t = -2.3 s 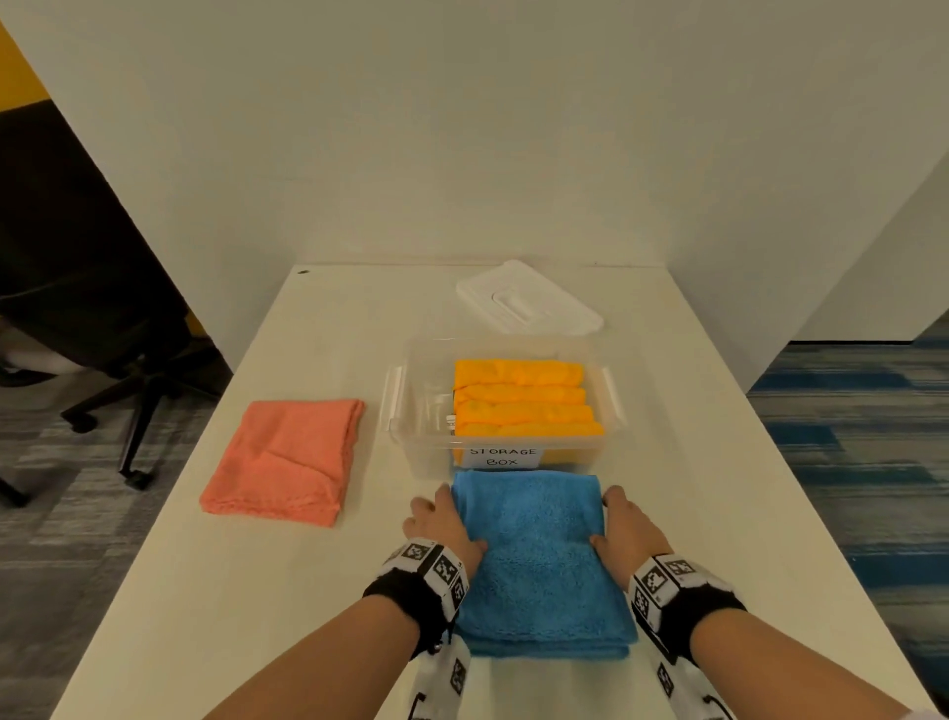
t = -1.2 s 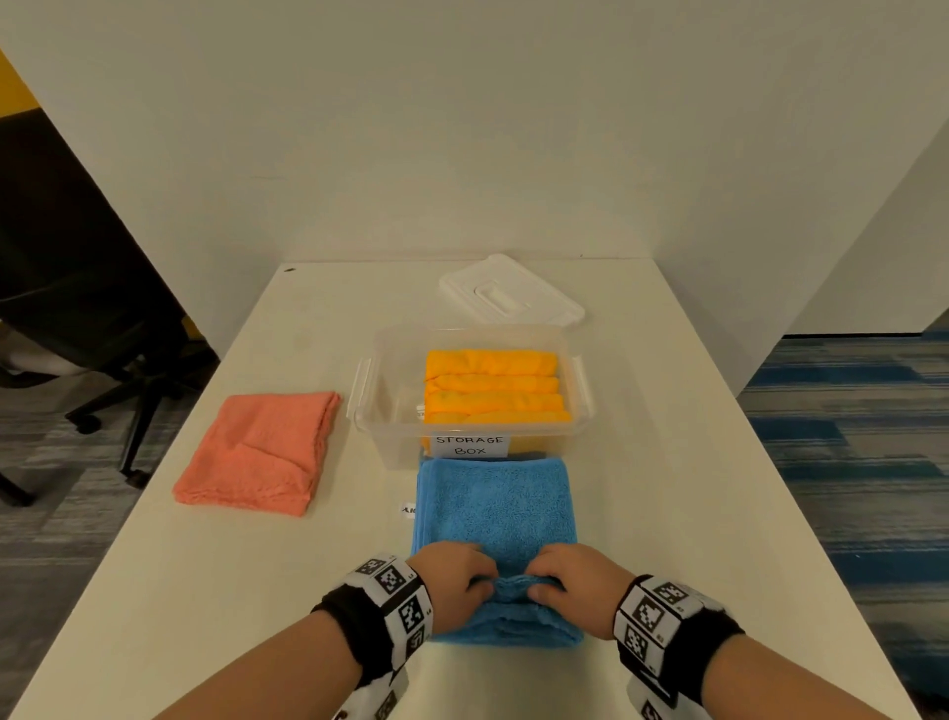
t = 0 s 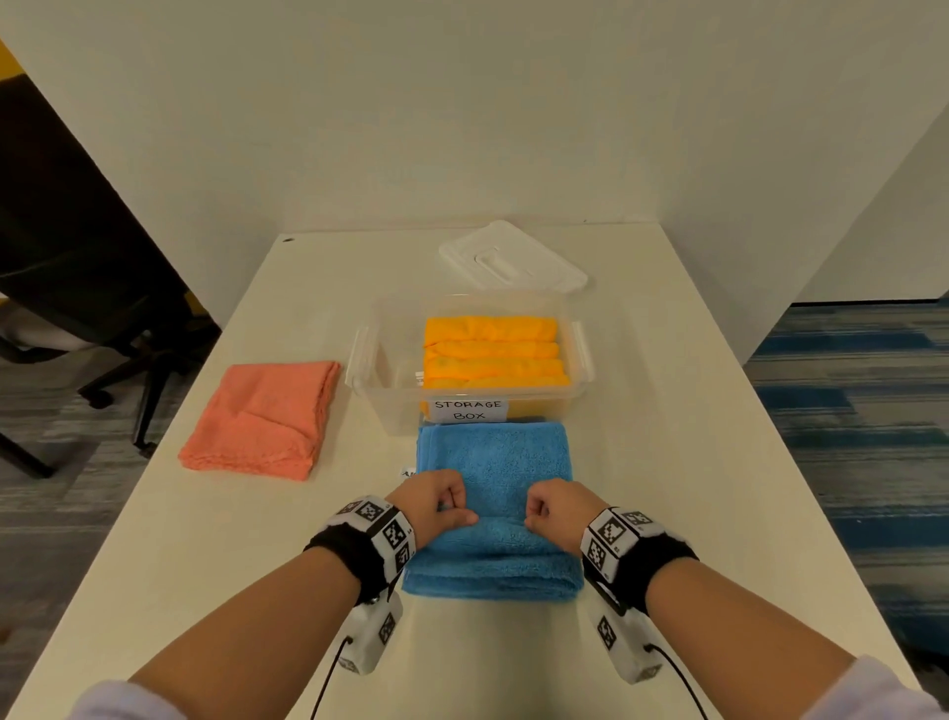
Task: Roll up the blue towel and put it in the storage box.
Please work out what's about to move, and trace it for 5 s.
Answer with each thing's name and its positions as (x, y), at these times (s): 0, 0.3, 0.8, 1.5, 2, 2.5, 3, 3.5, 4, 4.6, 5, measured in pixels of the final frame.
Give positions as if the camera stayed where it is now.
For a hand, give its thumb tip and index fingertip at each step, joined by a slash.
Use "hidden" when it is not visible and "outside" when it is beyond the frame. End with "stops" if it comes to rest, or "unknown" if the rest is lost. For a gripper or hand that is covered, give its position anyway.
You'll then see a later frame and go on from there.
blue towel: (494, 494) (494, 495) (495, 487) (494, 479) (494, 481) (493, 478) (495, 469) (494, 461) stops
left hand: (476, 517)/(458, 510) (478, 524)/(446, 521) (486, 555)/(496, 535) (494, 537)/(494, 511) (477, 514)/(485, 503) (483, 506)/(471, 498) (490, 527)/(504, 506) (485, 509)/(500, 478) (480, 498)/(496, 481) (488, 493)/(487, 475) (479, 470)/(487, 462)
right hand: (526, 516)/(533, 520) (523, 523)/(546, 517) (525, 524)/(546, 516) (526, 565)/(509, 536) (529, 527)/(514, 522) (529, 494)/(512, 495) (539, 496)/(520, 492) (532, 517)/(517, 502) (540, 547)/(527, 530) (542, 476)/(524, 467) (548, 479)/(524, 475)

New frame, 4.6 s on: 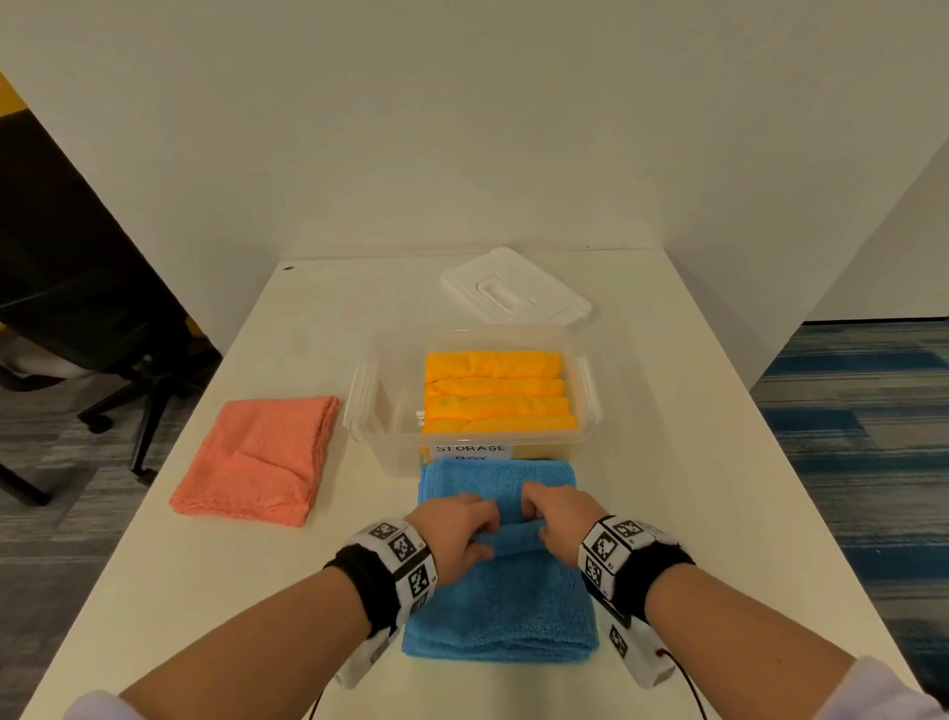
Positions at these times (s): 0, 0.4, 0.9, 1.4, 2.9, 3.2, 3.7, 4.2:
blue towel: (501, 508) (500, 505) (499, 501) (495, 501) (498, 523) stops
left hand: (491, 544)/(491, 524) (482, 517)/(491, 508) (485, 521)/(485, 499) (456, 509)/(469, 498) (485, 562)/(496, 538) (484, 552)/(491, 533) (473, 592)/(486, 558) (494, 584)/(486, 554)
right hand: (548, 524)/(529, 514) (555, 527)/(529, 523) (533, 531)/(509, 524) (527, 506)/(510, 505) (538, 581)/(518, 542) (526, 627)/(515, 580) (518, 560)/(516, 541) (496, 566)/(508, 531)

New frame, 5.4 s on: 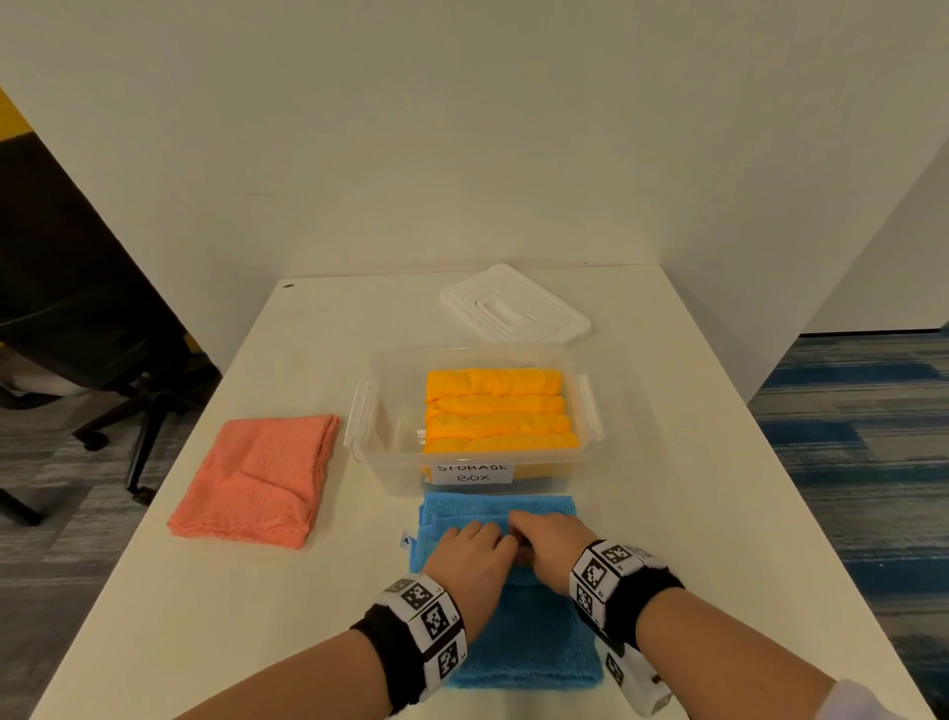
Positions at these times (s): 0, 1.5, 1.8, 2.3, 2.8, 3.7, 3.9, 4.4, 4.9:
blue towel: (500, 531) (500, 518) (505, 516) (511, 505) (511, 502) (508, 411) (512, 426) (507, 441) (507, 445)
left hand: (482, 576)/(500, 550) (470, 536)/(489, 513) (477, 595)/(472, 570) (487, 519)/(489, 508) (483, 520)/(491, 499) (469, 422)/(488, 400) (476, 443)/(492, 414) (490, 471)/(493, 423) (479, 507)/(485, 455)
right hand: (515, 545)/(514, 540) (531, 516)/(512, 506) (534, 512)/(513, 499) (534, 523)/(516, 497) (545, 534)/(523, 499) (572, 426)/(547, 408) (568, 444)/(547, 423) (560, 447)/(539, 429) (539, 457)/(527, 445)

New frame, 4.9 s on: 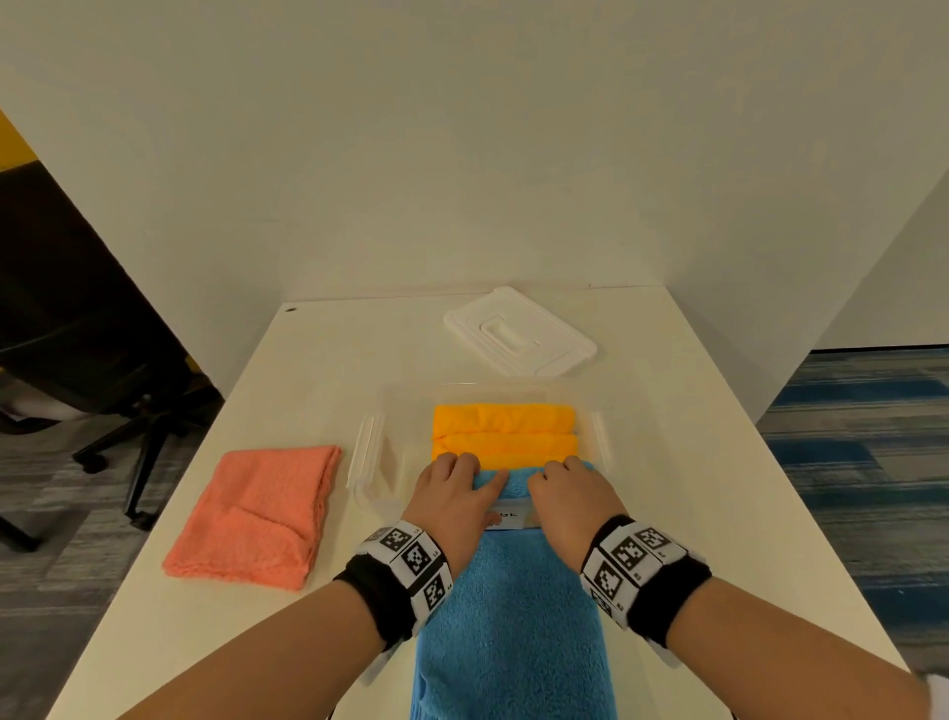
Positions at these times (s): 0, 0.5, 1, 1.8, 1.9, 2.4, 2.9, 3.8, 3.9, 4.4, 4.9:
blue towel: (513, 626) (513, 626) (513, 626) (513, 626) (513, 626) (513, 626) (512, 662) (514, 647) (513, 645) (513, 631) (512, 621)
left hand: (486, 548)/(491, 491) (494, 503)/(500, 478) (500, 505)/(504, 485) (476, 501)/(455, 495) (475, 496)/(459, 486) (448, 523)/(444, 463) outside/(506, 704) (512, 714)/(503, 682) (512, 717)/(507, 676) (489, 660)/(494, 656) (494, 652)/(488, 642)
right hand: (548, 496)/(536, 482) (539, 502)/(539, 482) (528, 510)/(540, 503) (521, 501)/(555, 490) (520, 497)/(555, 479) (568, 505)/(564, 460) (557, 633)/(547, 637) (531, 703)/(530, 658) (531, 679)/(529, 656) (511, 676)/(534, 651) (533, 638)/(546, 647)

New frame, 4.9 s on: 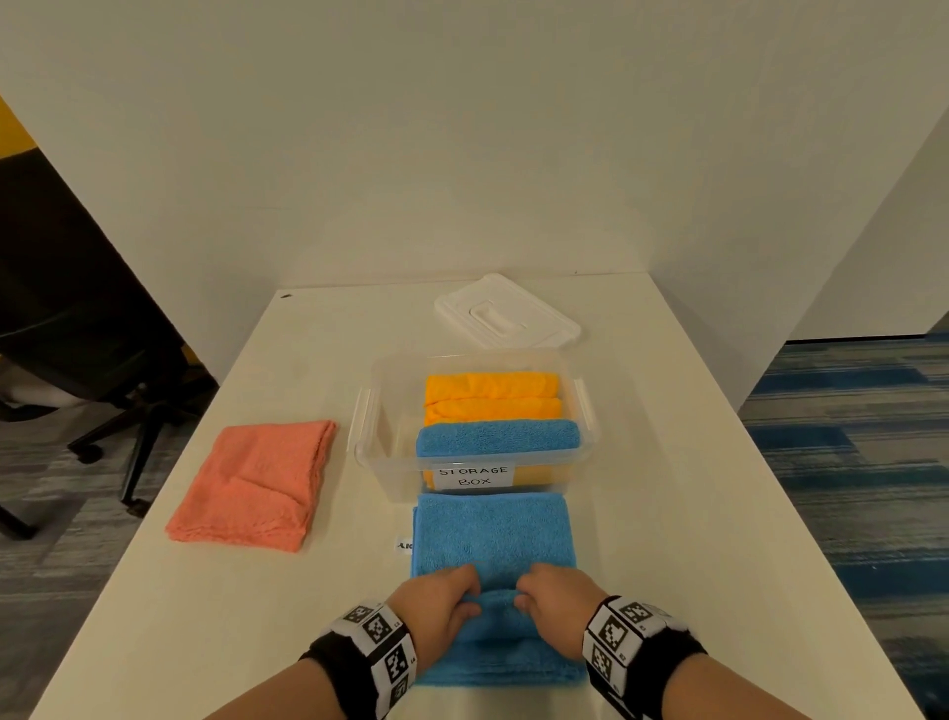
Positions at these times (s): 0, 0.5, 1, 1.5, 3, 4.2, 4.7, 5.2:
left hand: (480, 599)/(474, 593) (478, 601)/(458, 608) (484, 610)/(496, 601) (484, 619)/(490, 594) (486, 587)/(458, 594) (478, 593)/(481, 583) (486, 605)/(487, 595) (481, 591)/(468, 583)
right hand: (516, 588)/(529, 598) (523, 600)/(530, 598) (516, 580)/(512, 579) (549, 697)/(535, 653) (514, 578)/(518, 585) (534, 647)/(529, 634) (549, 625)/(540, 632) (529, 581)/(521, 571)

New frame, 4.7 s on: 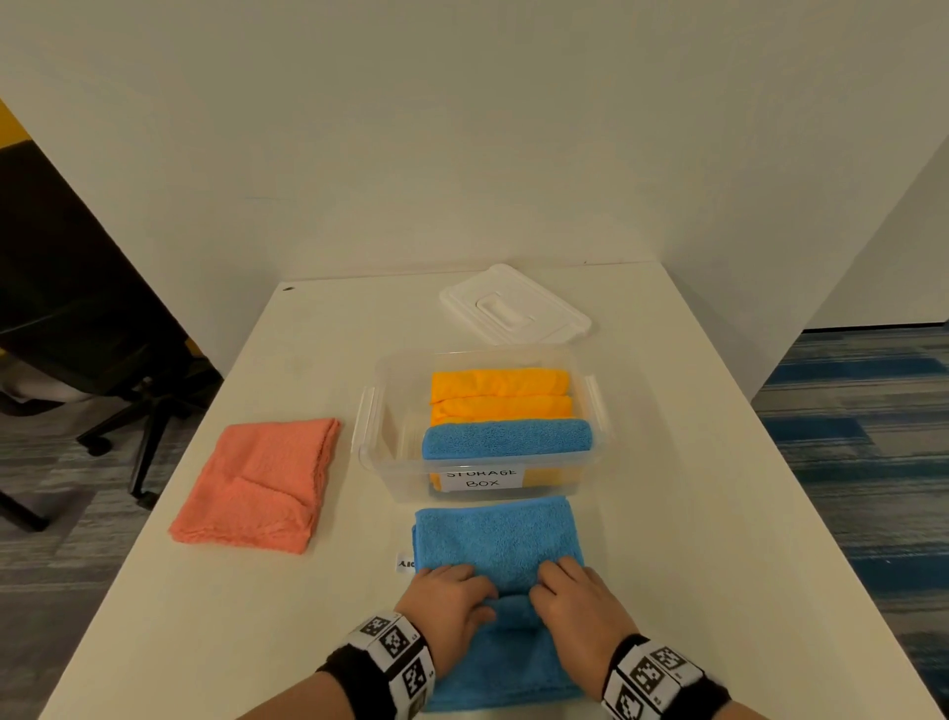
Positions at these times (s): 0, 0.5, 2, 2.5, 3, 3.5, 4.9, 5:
blue towel: (500, 561) (502, 560) (504, 545) (502, 534) (511, 541) (510, 569) (502, 556) (498, 556)
left hand: (495, 613)/(496, 600) (491, 597)/(476, 588) (500, 564)/(493, 553) (486, 621)/(499, 597) (492, 565)/(504, 553) (479, 573)/(488, 570) (479, 616)/(499, 580) (487, 677)/(503, 631)
right hand: (561, 632)/(551, 640) (540, 586)/(531, 575) (528, 555)/(523, 548) (534, 545)/(528, 547) (554, 598)/(539, 586) (557, 627)/(535, 609) (527, 597)/(509, 582) (527, 604)/(511, 583)

